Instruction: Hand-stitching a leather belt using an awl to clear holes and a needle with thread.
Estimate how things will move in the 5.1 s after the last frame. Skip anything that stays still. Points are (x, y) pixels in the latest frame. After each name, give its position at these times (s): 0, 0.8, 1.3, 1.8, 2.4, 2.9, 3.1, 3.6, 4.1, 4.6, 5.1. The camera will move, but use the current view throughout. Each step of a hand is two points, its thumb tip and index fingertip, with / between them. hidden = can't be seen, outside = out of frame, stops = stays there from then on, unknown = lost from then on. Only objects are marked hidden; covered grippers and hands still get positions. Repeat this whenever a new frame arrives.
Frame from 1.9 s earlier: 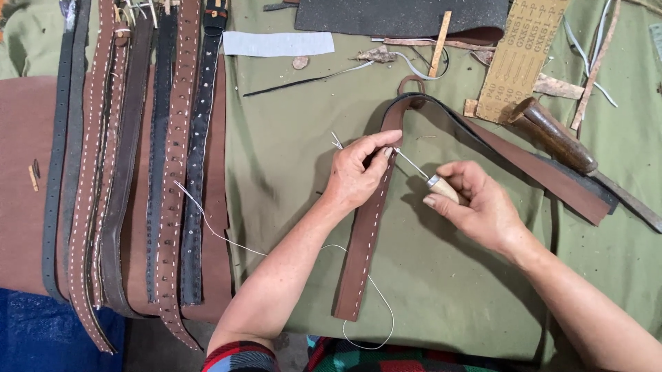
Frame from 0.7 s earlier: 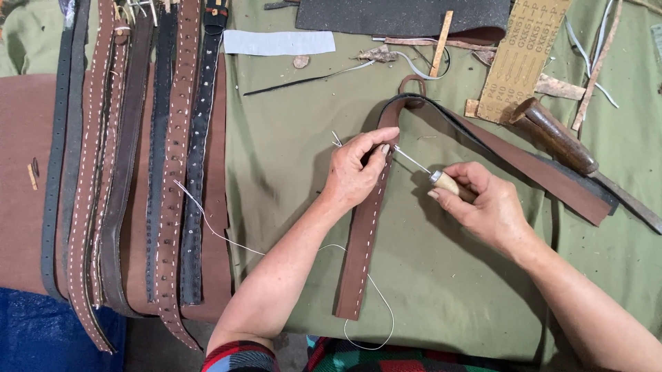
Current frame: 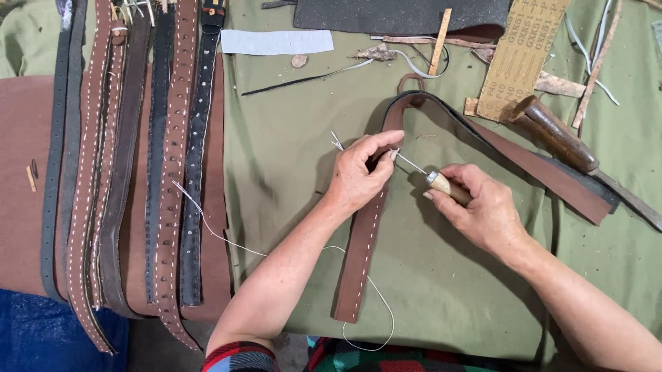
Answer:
brown and black leather belt strip: (394, 114) (387, 113) (380, 113) (400, 115) (409, 118) stops
awl with light wooden handle: (440, 183) (446, 176) (461, 177) (458, 186) stops
white stitching thread: (337, 142) (337, 142) (337, 142) (412, 157) (423, 159) (421, 160) (430, 155) (429, 155) (438, 152) (430, 163) (431, 158)
left hand: (389, 156)/(399, 135) (380, 146)/(391, 128) (372, 144)/(383, 125) (395, 158)/(401, 129) (406, 170)/(416, 140) (409, 172)/(417, 140) (410, 170)/(417, 138) (409, 172)/(415, 141) (414, 172)/(418, 139) stops
right hand: (433, 196)/(442, 174) (437, 188)/(447, 172) (459, 190)/(465, 174) (418, 165)/(418, 145) (435, 157)/(438, 150) (433, 160)/(426, 154) (447, 152)/(451, 146) (429, 165)/(438, 144) (458, 140)/(465, 133) (430, 166)/(428, 149) (442, 157)/(451, 145)

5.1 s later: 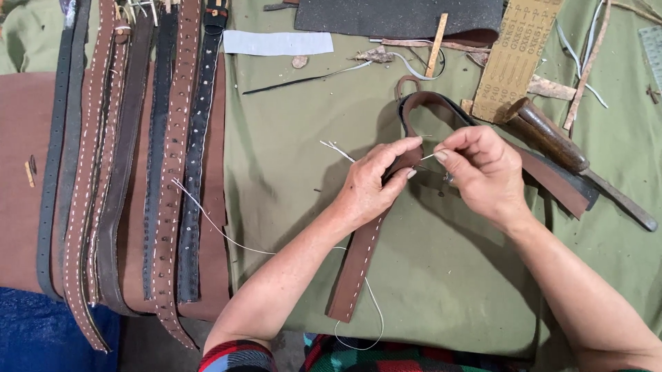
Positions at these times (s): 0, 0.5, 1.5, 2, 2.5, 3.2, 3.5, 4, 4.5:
brown and black leather belt strip: (408, 120) (399, 119) (408, 120) (425, 137) (429, 143) (422, 145) (400, 129) (401, 131) (420, 142)
white stitching thread: (428, 156) (423, 158) (422, 160) (435, 172) (436, 184) (415, 187) (418, 183) (474, 157) (459, 161)
left hand: (412, 171)/(417, 140) (402, 165)/(406, 133) (400, 155)/(401, 125) (409, 167)/(413, 150) (415, 171)/(410, 165) (417, 170)/(419, 170) (394, 150)/(390, 149) (396, 156)/(384, 160) (414, 181)/(401, 171)
right hand: (439, 155)/(447, 143) (437, 162)/(440, 151) (430, 175)/(431, 163) (454, 161)/(454, 145) (442, 171)/(442, 156) (436, 188)/(434, 173) (441, 169)/(435, 159) (551, 148)/(544, 135) (474, 139)/(498, 102)

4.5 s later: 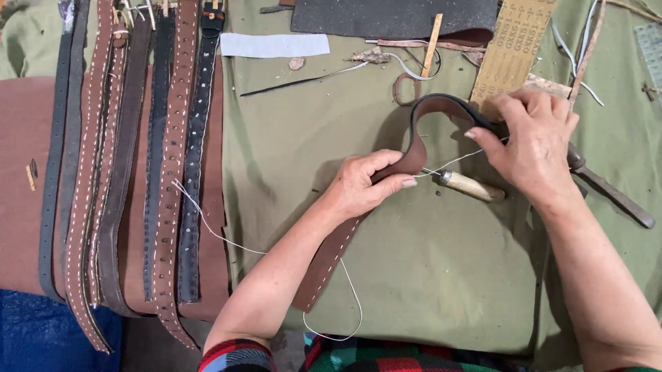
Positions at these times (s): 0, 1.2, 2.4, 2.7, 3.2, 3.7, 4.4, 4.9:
brown and black leather belt strip: (417, 143) (480, 164) (477, 150) (478, 149) (480, 150) (489, 148) (522, 168) (506, 167)
awl with light wooden handle: (458, 183) (458, 183) (491, 242) (484, 234) (485, 238) (481, 236) (488, 234) (493, 233)
white stitching thread: (455, 161) (484, 211) stops
left hand: (411, 181)/(398, 172) (418, 201)/(418, 191) (418, 190)/(423, 194) (424, 192)/(429, 185) (431, 187)/(430, 186) (440, 186)/(439, 189) (482, 218)/(487, 196) (458, 214)/(467, 201)

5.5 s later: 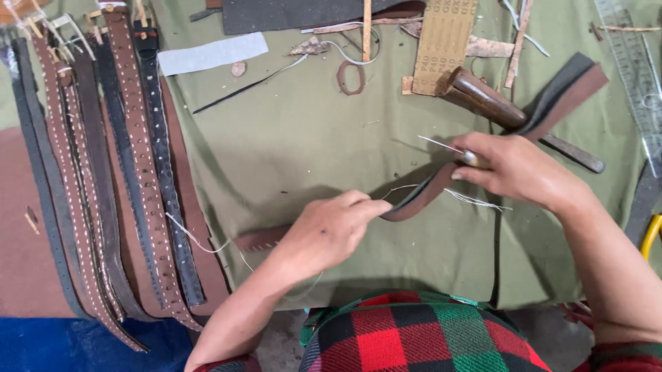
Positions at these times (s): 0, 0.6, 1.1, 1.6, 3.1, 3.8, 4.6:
brown and black leather belt strip: (419, 202) (406, 156) (402, 161) (403, 161) (405, 163) (395, 163) (379, 165)
awl with light wooden handle: (472, 159) (554, 156) (501, 208) (454, 236) (444, 189) (427, 191) (418, 138)
left hand: (357, 220)/(384, 203) (309, 168)/(322, 155) (305, 191)/(307, 171) (328, 181)/(324, 161) (372, 167)/(366, 157) (366, 173)/(345, 150) (364, 174)/(345, 148)
right hand: (460, 175)/(453, 151) (536, 159)/(550, 142) (488, 198)/(491, 187) (455, 247)/(446, 241) (454, 215)/(446, 204) (438, 208)/(428, 189) (403, 141)/(402, 144)

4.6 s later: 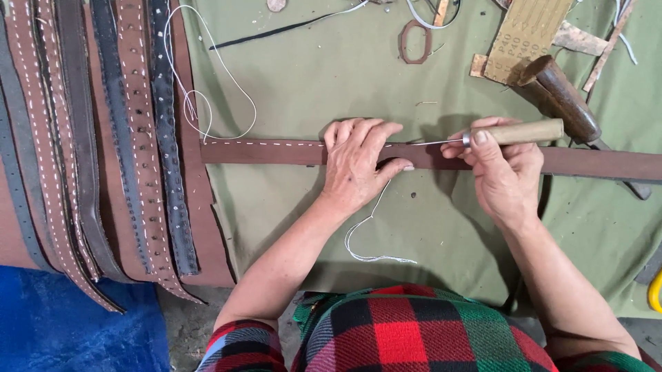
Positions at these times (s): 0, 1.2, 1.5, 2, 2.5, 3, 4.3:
brown and black leather belt strip: (434, 156) (428, 156) (427, 156) (429, 156) (502, 164) (454, 166) (453, 170)
awl with light wooden handle: (496, 134) (484, 136) (483, 136) (472, 144) (449, 144) (432, 142) (439, 151)
chisel with thick dark wooden handle: (575, 116) (575, 116) (575, 116) (575, 116) (575, 116) (572, 110) (492, 134)
left hand: (413, 163)/(397, 129) (412, 162)/(397, 129) (411, 163)/(397, 129) (415, 160)/(404, 119) (417, 154)/(435, 132) (424, 155)/(415, 139) (429, 164)/(420, 144)
right hand: (478, 135)/(471, 138) (459, 136)/(454, 140) (457, 137)/(446, 143) (434, 149)/(449, 129) (416, 149)/(427, 150) (554, 128)/(587, 91) (483, 174)/(504, 112)

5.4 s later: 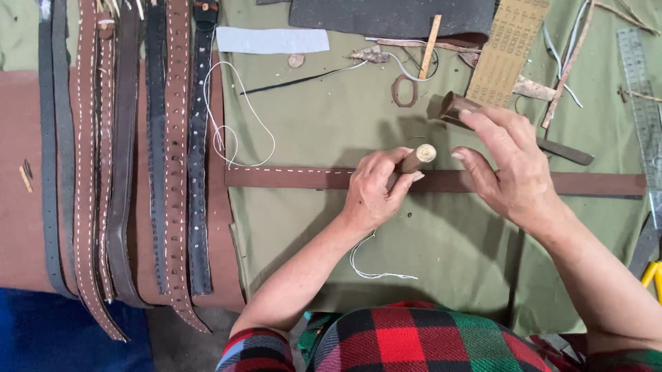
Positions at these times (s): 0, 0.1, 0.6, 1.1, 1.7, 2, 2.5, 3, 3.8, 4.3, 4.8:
brown and black leather belt strip: (440, 182) (439, 180) (438, 181) (439, 182) (436, 182) (426, 180) (428, 181) (428, 180) (424, 181) (417, 182) (424, 183)
awl with light wooden handle: (417, 159) (411, 157) (407, 154) (409, 164) (411, 160) (413, 164) (450, 166) (454, 185) (429, 161) (435, 165) (445, 170)
chisel with thick dark wooden handle: (486, 121) (481, 121) (492, 125) (460, 158) (501, 103) (505, 98) stops
left hand: (416, 173)/(406, 157) (414, 174)/(402, 157) (411, 176)/(398, 155) (416, 178)/(401, 161) (414, 177)/(403, 156) (405, 178)/(403, 156) (396, 180)/(394, 170) stops
right hand: (462, 147)/(469, 112) (472, 140)/(479, 104) (496, 143)/(503, 120) (479, 199)/(483, 143) (508, 122)/(513, 103) (425, 178)/(413, 139) (467, 168)/(477, 148) (482, 203)/(484, 201) (433, 167)/(431, 149) (419, 171)/(433, 154) (442, 182)/(454, 158)

